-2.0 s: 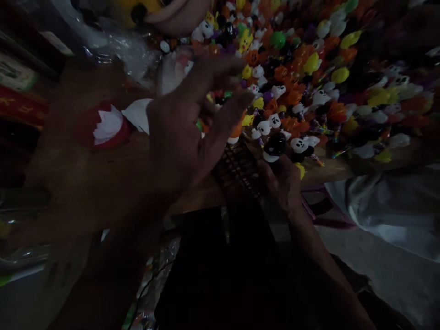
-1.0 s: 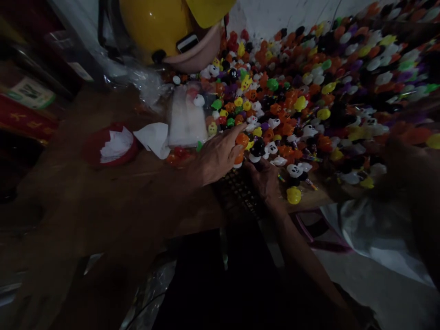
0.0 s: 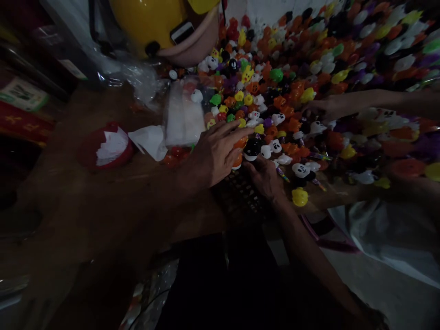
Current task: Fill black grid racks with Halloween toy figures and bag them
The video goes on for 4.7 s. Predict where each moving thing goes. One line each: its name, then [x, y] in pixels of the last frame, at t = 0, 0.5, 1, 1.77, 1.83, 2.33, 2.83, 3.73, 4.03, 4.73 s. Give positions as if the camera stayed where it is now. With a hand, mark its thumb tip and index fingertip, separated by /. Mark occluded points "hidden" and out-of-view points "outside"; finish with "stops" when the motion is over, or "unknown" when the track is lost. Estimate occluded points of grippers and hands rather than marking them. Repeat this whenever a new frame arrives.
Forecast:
black round-headed toy figure: [252, 148] [256, 149] [256, 155] [245, 158] [246, 156] [249, 154] [246, 154] [241, 156] stops
left hand: [237, 147]/[253, 131] [240, 149]/[259, 133] [239, 143]/[260, 130] [241, 158]/[248, 148] [240, 158]/[247, 148] [242, 161]/[254, 142] [245, 161]/[249, 144] [239, 159]/[248, 144] [241, 159]/[247, 143] [242, 159]/[250, 147]
right hand: [241, 162]/[238, 160] [244, 161]/[244, 165] [245, 164]/[249, 172] [242, 166]/[241, 170] stops

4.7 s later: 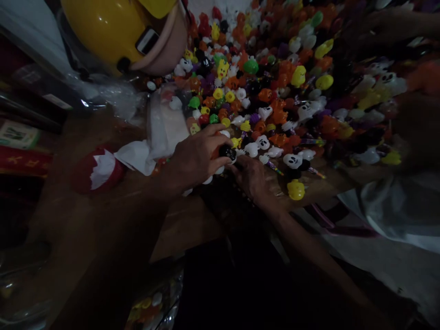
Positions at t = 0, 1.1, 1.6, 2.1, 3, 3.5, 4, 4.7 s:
black grid rack: [226, 201] [226, 201] [226, 201] [226, 201] [226, 201] [216, 194] [217, 187] [216, 189]
black round-headed toy figure: [227, 153] [231, 153] [228, 150] [231, 153] [218, 152] stops
left hand: [226, 159]/[232, 145] [226, 163]/[232, 142] [228, 159]/[229, 145] [234, 160]/[235, 145] [159, 146]/[170, 127] [193, 189]/[184, 177] [198, 186]/[194, 183] [197, 186]/[193, 189]
right hand: [225, 163]/[229, 171] [229, 165]/[228, 163] [229, 166]/[232, 172] [228, 166]/[227, 170] [223, 165]/[225, 169] [319, 183]/[312, 172] unknown

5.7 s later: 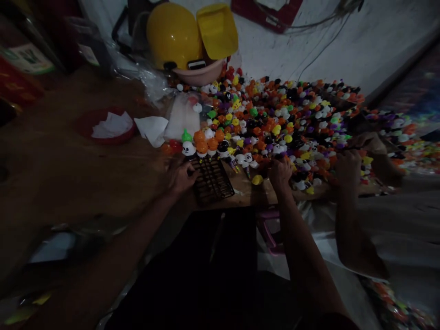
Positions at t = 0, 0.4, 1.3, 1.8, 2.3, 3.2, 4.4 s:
black grid rack: [209, 178] [211, 178] [211, 190] [213, 190] [213, 188] stops
right hand: [273, 165]/[270, 162] [263, 172]/[268, 169] [192, 174]/[192, 173] [189, 175]/[192, 176] [191, 175]/[192, 176] [263, 170]/[258, 169] [232, 182]/[224, 174]

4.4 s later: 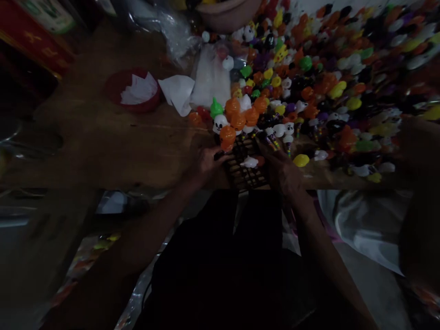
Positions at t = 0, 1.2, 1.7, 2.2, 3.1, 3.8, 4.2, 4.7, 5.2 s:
white ghost toy figure: [250, 162] [243, 132] [240, 123] stops
white skull-faced toy figure: hidden hidden hidden hidden hidden [316, 190] [282, 154] [292, 125] [268, 120]
left hand: [228, 157]/[230, 151] [231, 156]/[234, 153] [230, 157]/[230, 155] [229, 157]/[230, 156] [230, 157]/[232, 154] [256, 187]/[263, 176] [251, 178]/[255, 174] [250, 152]/[256, 147] [239, 130]/[244, 121]
right hand: [270, 163]/[261, 153] [236, 150]/[234, 147] [267, 148]/[264, 143] [291, 144]/[292, 143] [291, 122]/[286, 124] [295, 179]/[287, 167] [255, 180]/[252, 174] [262, 151]/[259, 153] [246, 138]/[245, 137]

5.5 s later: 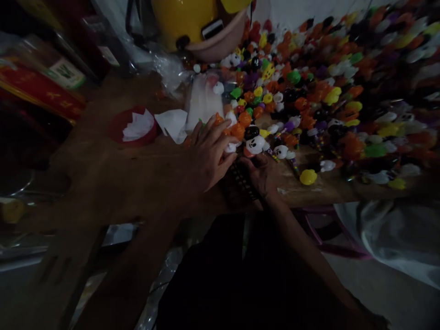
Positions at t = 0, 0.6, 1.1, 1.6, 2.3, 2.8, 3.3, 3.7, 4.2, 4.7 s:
black grid rack: [239, 184] [239, 184] [239, 184] [239, 184] [239, 184] [239, 184] [239, 184] [245, 183] [251, 185] [258, 180]
white skull-faced toy figure: [256, 146] [258, 144] [256, 148] [250, 157] [251, 145] [257, 148] stops
left hand: [230, 154]/[235, 144] [230, 152]/[233, 145] [229, 152]/[233, 144] [230, 151]/[232, 144] [249, 149]/[255, 130] [247, 154]/[258, 137] [263, 197]/[268, 196] [249, 194]/[261, 189] [259, 188]/[266, 184] [296, 182]/[287, 172]
right hand: [241, 157]/[241, 161] [246, 156]/[246, 154] [242, 157]/[244, 159] [242, 163]/[243, 162] [242, 162]/[238, 161] [260, 140]/[260, 145] [272, 141]/[269, 141] [309, 135]/[303, 137] [306, 124]/[306, 122] [285, 189]/[289, 179]

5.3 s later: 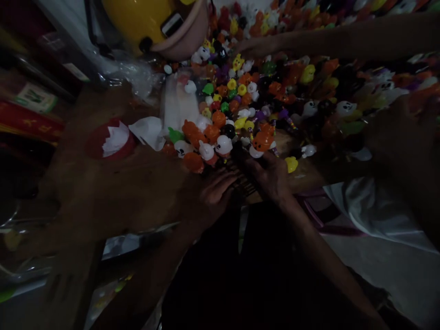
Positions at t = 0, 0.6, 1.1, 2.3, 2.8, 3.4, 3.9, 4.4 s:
orange pumpkin toy figure: [263, 139] [241, 138] [239, 138] [239, 130] stops
black toy figure with orange collar: hidden hidden hidden [300, 78] [247, 155] [245, 173] [236, 183] [229, 186]
left hand: [233, 188]/[238, 179] [233, 188]/[238, 180] [232, 189]/[237, 183] [237, 185]/[243, 175] [233, 188]/[235, 186] [254, 174]/[252, 166] [255, 188]/[246, 174] [219, 192]/[216, 169]
right hand: [245, 159]/[244, 155] [233, 151]/[233, 156] [239, 156]/[235, 154] [298, 78]/[298, 72] [249, 166]/[245, 149] [272, 136]/[271, 113] [252, 196]/[249, 167] [229, 201]/[226, 200]

